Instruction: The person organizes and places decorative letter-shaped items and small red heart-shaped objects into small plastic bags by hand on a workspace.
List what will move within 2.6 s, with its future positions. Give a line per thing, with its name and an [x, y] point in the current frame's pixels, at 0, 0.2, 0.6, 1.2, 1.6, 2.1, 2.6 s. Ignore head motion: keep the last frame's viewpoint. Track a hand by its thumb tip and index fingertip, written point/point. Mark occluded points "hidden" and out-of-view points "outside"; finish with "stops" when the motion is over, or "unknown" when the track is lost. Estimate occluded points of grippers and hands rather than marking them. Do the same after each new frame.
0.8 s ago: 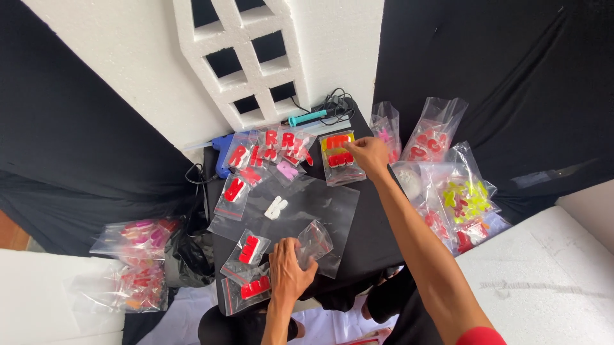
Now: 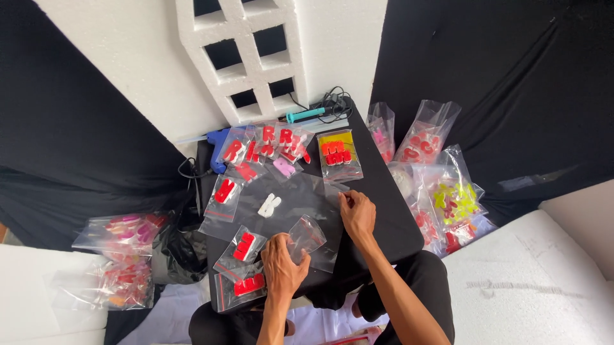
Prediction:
white and yellow letter: [270, 205] [270, 205] [270, 205] [270, 205] [271, 206] [312, 216] [364, 229]
right hand: [341, 196]/[344, 199] [344, 199]/[337, 201] [333, 221]/[330, 224] [321, 241]/[303, 216] [300, 226]/[273, 203] [314, 231]/[305, 215] [366, 232]/[357, 213]

